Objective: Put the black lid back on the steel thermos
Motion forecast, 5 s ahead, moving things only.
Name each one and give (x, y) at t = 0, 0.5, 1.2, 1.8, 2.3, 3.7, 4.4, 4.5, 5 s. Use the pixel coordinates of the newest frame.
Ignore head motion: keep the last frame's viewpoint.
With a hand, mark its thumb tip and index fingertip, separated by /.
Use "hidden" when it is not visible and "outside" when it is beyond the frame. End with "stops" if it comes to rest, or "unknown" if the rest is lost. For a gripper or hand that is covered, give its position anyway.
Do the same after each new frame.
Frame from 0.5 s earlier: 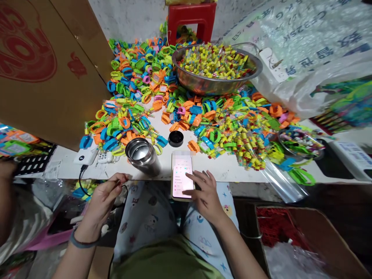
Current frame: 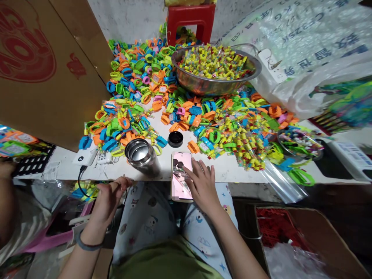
black round thermos lid: (176, 139) (176, 139) (176, 139) (176, 139) (177, 139) (102, 129) (103, 151) (105, 148) (131, 144)
left hand: (101, 184)/(113, 198) (97, 182)/(106, 200) (119, 174)/(123, 185) (130, 141)/(128, 136) (176, 147)/(184, 133) (103, 134)/(100, 121) (98, 153)/(103, 143) (106, 150)/(107, 139) (146, 160)/(128, 130)
right hand: (188, 178)/(183, 166) (191, 178)/(187, 165) (188, 175)/(184, 166) (197, 173)/(191, 168) (197, 174)/(191, 166) (196, 171)/(190, 169) (198, 172)/(192, 169) (200, 174)/(195, 171) (193, 176)/(187, 169)

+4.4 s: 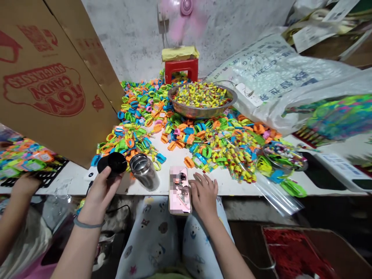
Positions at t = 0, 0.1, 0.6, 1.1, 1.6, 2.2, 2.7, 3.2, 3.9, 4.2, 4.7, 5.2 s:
black round thermos lid: (113, 164) (114, 162) (134, 158) (136, 159) (136, 160) (136, 161) stops
left hand: (110, 164)/(113, 158) (116, 162)/(116, 155) (145, 169)/(133, 147) (148, 169)/(132, 149) (145, 171)/(127, 148) (143, 177)/(127, 151) (127, 170)/(120, 152) (134, 171)/(116, 154) (127, 171)/(112, 154) (141, 173)/(117, 153) (151, 175)/(127, 158) (143, 170)/(133, 158)

